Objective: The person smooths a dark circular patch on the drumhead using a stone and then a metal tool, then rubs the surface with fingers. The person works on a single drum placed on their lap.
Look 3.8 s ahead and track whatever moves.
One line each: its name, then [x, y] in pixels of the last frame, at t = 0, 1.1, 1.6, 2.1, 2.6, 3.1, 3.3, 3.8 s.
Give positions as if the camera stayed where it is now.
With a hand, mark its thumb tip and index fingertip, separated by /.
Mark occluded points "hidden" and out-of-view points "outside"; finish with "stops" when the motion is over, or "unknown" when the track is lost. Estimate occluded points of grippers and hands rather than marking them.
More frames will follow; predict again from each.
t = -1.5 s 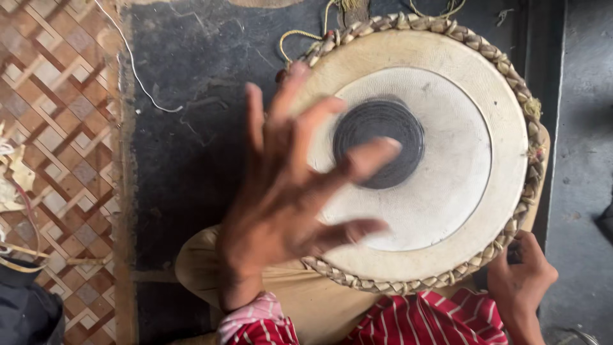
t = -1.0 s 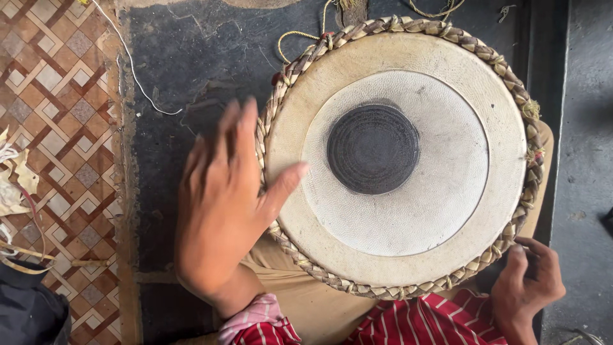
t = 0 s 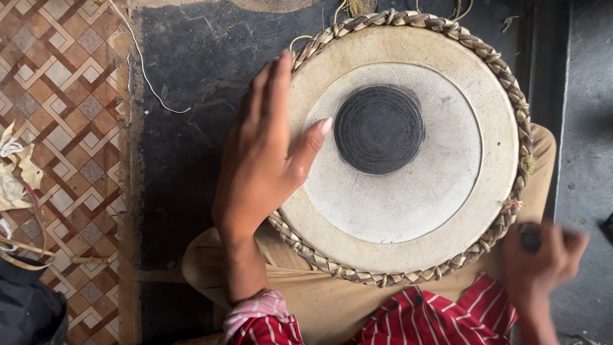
tabla drum with braided rim: [396, 148] [382, 190] [378, 190] [383, 183] [390, 202] [409, 194] [412, 174] [400, 166]
smooth black stone: [530, 239] hidden hidden [392, 96] [557, 178] [459, 289] [463, 283] [475, 281]
left hand: [323, 121]/[280, 54] [317, 158]/[273, 108] [314, 160]/[266, 119] [306, 158]/[266, 126] [316, 173]/[287, 123] [315, 172]/[271, 104] [311, 210]/[275, 168] [269, 137]/[274, 110]

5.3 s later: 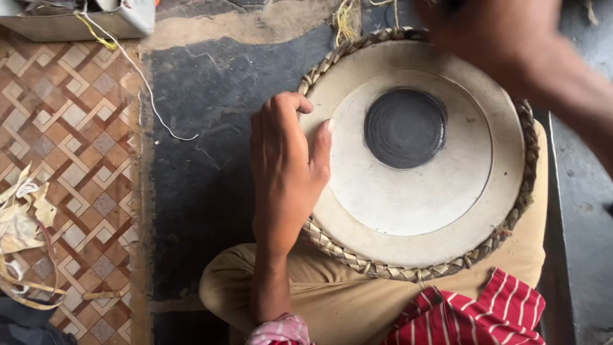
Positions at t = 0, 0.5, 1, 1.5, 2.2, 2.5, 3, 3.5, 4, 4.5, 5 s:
tabla drum with braided rim: [414, 153] [414, 153] [429, 136] [429, 139] [421, 149] [424, 146] [428, 151] [439, 139] [446, 131] [425, 138] [424, 133]
smooth black stone: [450, 6] [552, 185] [464, 171] [450, 19] [450, 32] [478, 117] [508, 209] [527, 268] outside [458, 21] [503, 97]
left hand: [330, 123]/[305, 103] [318, 158]/[279, 122] [354, 123]/[308, 69] [354, 117]/[313, 68] [336, 122]/[301, 78] [337, 123]/[305, 79] [336, 120]/[312, 85] [356, 106]/[338, 75] [364, 107]/[326, 54] [348, 113]/[312, 67] [338, 113]/[313, 78]
right hand: [424, 29]/[442, 14] [523, 174]/[549, 161] [434, 154]/[461, 127] [421, 80]/[446, 46] [422, 80]/[437, 37] [421, 89]/[430, 58] [515, 47]/[536, 33] [519, 254]/[532, 244] [593, 113]/[601, 101] [417, 60]/[441, 37] [398, 118]/[410, 97]

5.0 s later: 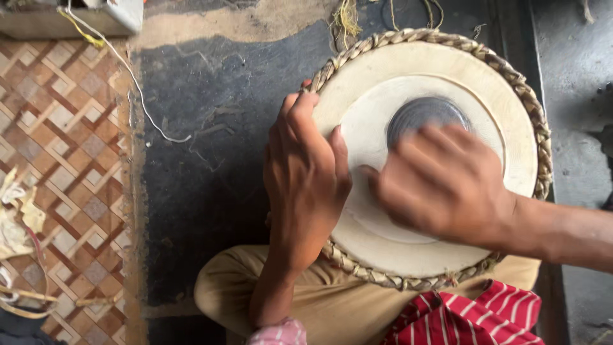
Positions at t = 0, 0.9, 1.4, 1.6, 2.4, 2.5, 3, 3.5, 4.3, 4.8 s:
tabla drum with braided rim: [424, 159] [423, 154] [435, 153] [432, 151] [436, 149] [436, 149] [434, 148] [445, 145] [445, 143] [444, 138]
smooth black stone: [503, 119] [553, 206] [485, 291] [477, 281] [489, 279] [489, 279] [474, 284] [466, 287] [510, 194] [559, 175]
left hand: [335, 134]/[309, 100] [314, 96]/[266, 59] [324, 123]/[324, 62] [333, 130]/[329, 70] [319, 109]/[326, 69] [319, 109]/[327, 69] [334, 107]/[315, 65] [372, 124]/[334, 63] stops
right hand: [396, 136]/[409, 116] [516, 185]/[534, 170] [472, 279]/[487, 271] [470, 277]/[487, 266] [466, 172]/[460, 145] [491, 166]/[484, 139] [485, 264]/[488, 248] [451, 282]/[462, 268] [514, 201]/[498, 154] [405, 162]/[414, 131]

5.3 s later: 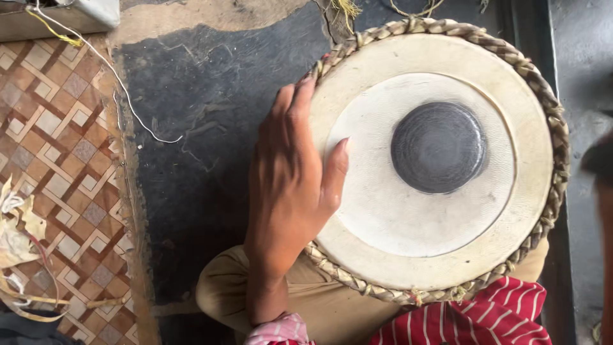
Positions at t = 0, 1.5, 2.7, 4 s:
tabla drum with braided rim: [430, 160] [428, 165] [426, 163] [429, 177]
smooth black stone: [600, 161] [430, 119] hidden hidden
left hand: [346, 139]/[302, 80] [346, 142]/[314, 89] [335, 133]/[303, 108] [339, 138]/[306, 97]
right hand: [566, 142]/[585, 133] [407, 128]/[415, 76] [424, 125]/[445, 86] [595, 105]/[578, 109]

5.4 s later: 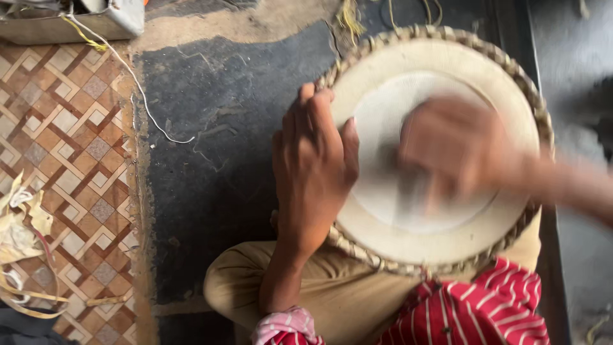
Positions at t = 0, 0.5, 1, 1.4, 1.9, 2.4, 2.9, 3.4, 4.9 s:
tabla drum with braided rim: [430, 150] [430, 160] [425, 141] [421, 149] [422, 153] [417, 151] [450, 137] [450, 153] [431, 151]
left hand: [349, 117]/[326, 94] [342, 123]/[324, 101] [302, 61]/[300, 51] [330, 44]/[338, 24] [335, 57]/[345, 28] [330, 64]/[350, 30] [336, 105]/[366, 52] [341, 113]/[368, 60] [331, 103]/[355, 61]
right hand: [410, 131]/[425, 117] [523, 51]/[523, 61] [531, 225]/[533, 221] [521, 215]/[535, 212] [514, 218]/[532, 209] [503, 223]/[515, 217] [511, 268]/[491, 241] [520, 298]/[495, 241] [429, 270]/[435, 177]

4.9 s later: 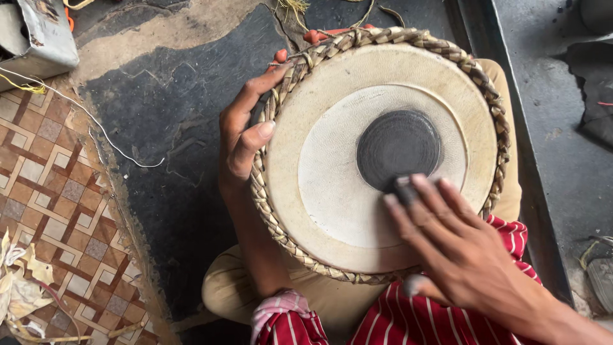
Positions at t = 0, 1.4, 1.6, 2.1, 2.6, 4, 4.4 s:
left hand: [267, 132]/[286, 76] [265, 122]/[285, 64] [265, 121]/[285, 60] [268, 118]/[287, 60] [276, 120]/[290, 64] [270, 121]/[286, 67] [310, 132]/[278, 66]
right hand: [394, 276]/[387, 180] [452, 256]/[464, 199] [516, 201]/[530, 172] [460, 193]/[455, 166] [457, 202]/[460, 188] [442, 190]/[466, 191] [370, 141]/[382, 109]

